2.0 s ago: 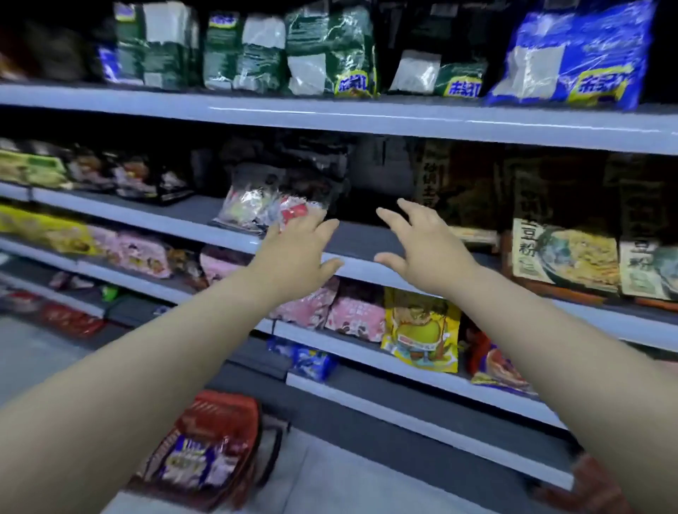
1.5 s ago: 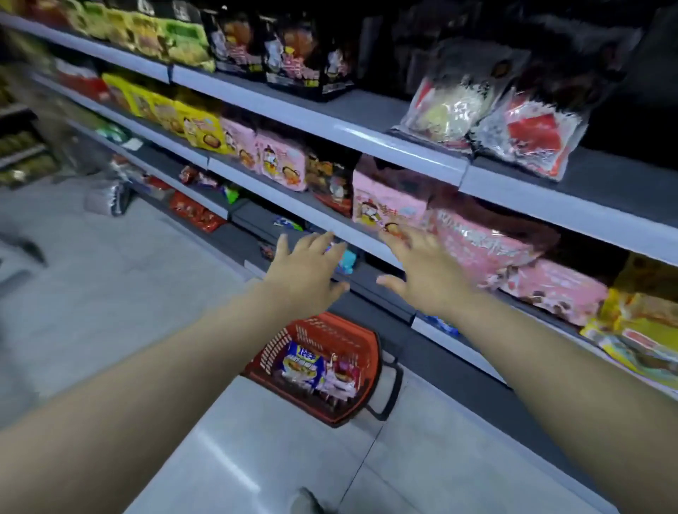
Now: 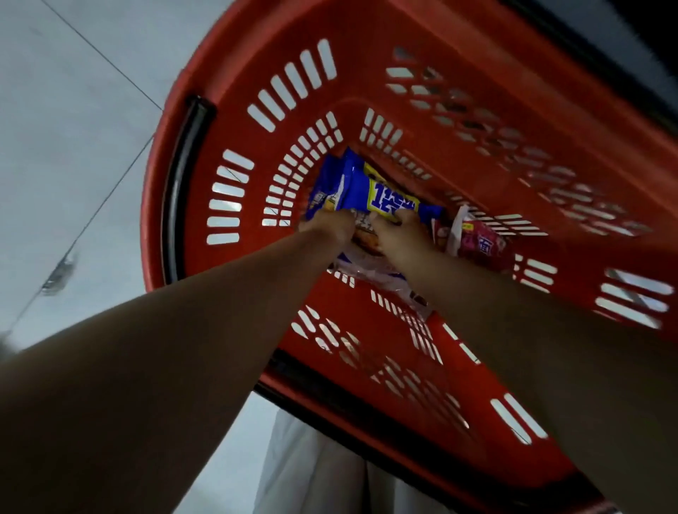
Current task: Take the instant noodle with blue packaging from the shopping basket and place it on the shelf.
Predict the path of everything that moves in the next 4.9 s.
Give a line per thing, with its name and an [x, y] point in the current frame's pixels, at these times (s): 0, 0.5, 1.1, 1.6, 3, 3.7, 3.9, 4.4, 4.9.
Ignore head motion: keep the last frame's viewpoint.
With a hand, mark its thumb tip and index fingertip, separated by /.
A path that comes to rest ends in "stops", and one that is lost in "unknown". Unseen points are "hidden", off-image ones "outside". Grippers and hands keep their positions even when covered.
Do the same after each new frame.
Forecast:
blue instant noodle packet: [378, 207] [444, 233] hidden hidden hidden hidden hidden hidden hidden
left hand: [343, 213]/[333, 219] [378, 237]/[387, 217] unknown
right hand: [371, 210]/[393, 208] [431, 234]/[434, 223] unknown

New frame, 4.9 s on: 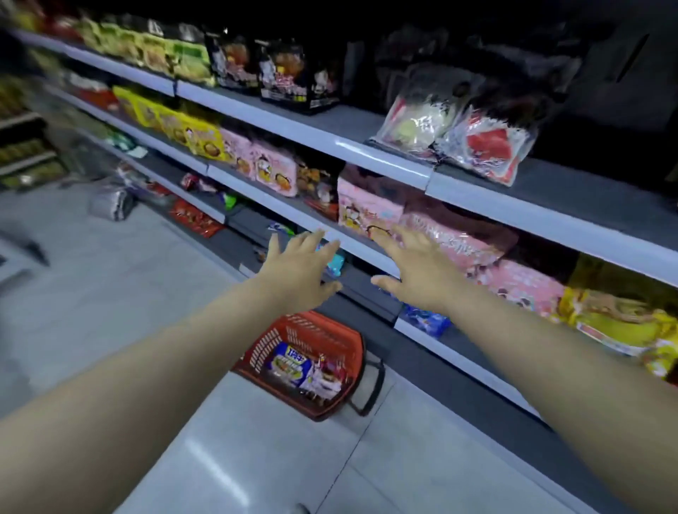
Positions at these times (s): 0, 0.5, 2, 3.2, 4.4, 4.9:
blue instant noodle packet: [290, 365] [290, 365] [296, 356] [310, 344] hidden hidden
left hand: [343, 278]/[340, 233] [258, 307]/[257, 281] [287, 351]/[292, 360] [285, 312]/[273, 314] unknown
right hand: [372, 276]/[375, 228] [274, 311]/[277, 285] [286, 353]/[295, 359] [358, 338]/[364, 339] unknown

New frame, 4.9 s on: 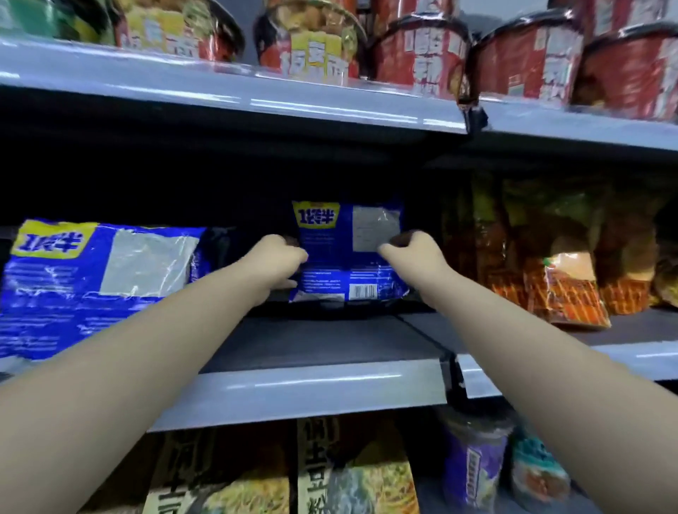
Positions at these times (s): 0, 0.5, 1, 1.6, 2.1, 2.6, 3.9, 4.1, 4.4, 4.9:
blue instant noodle packet: [347, 252] [346, 270] [353, 269] stops
left hand: [305, 257]/[309, 255] [320, 286]/[317, 283] outside/[202, 411] unknown
right hand: [377, 245]/[388, 246] [355, 280]/[376, 267] [284, 505]/[285, 385] unknown

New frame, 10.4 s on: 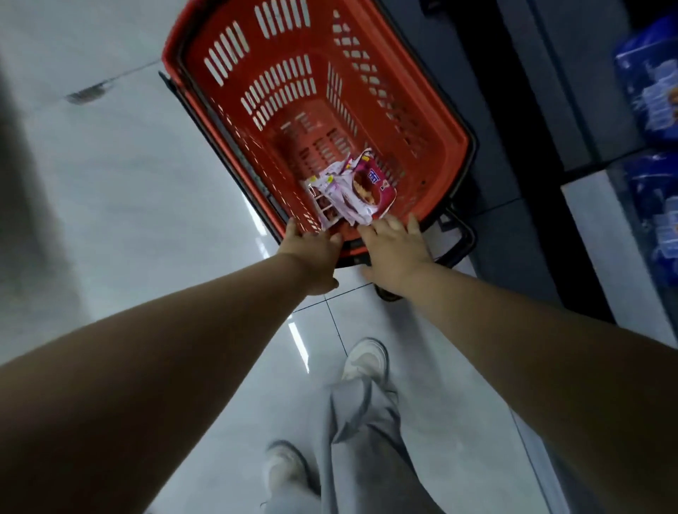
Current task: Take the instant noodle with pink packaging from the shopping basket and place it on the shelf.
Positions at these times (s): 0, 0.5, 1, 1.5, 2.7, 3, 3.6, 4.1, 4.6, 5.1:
red shopping basket: [318, 127] [356, 233] [467, 437] stops
pink instant noodle packet: [360, 189] [360, 189] [360, 189] [425, 362] outside outside hidden hidden hidden hidden
left hand: [335, 279]/[336, 237] [355, 367]/[367, 332] [437, 435]/[431, 418] [447, 409]/[439, 401] unknown
right hand: [360, 266]/[361, 224] [383, 373]/[386, 336] [450, 447]/[454, 433] [446, 398]/[440, 405] unknown

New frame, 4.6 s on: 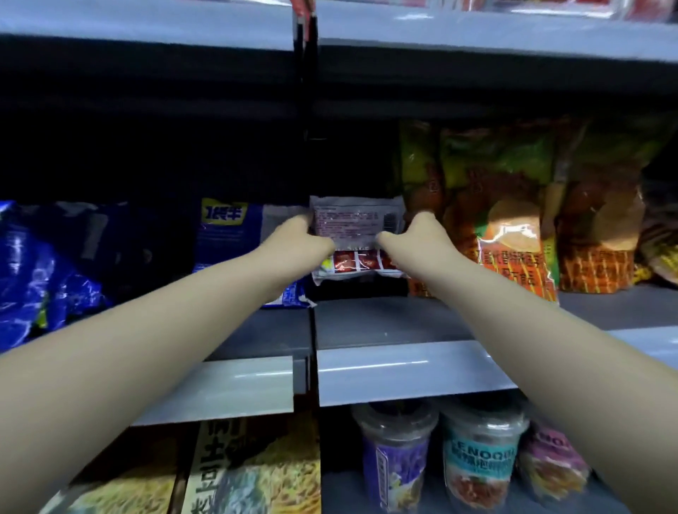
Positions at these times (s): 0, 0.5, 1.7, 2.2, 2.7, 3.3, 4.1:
left hand: [337, 244]/[340, 225] [349, 283]/[353, 275] outside unknown
right hand: [380, 232]/[398, 231] [345, 286]/[353, 275] outside outside outside outside outside

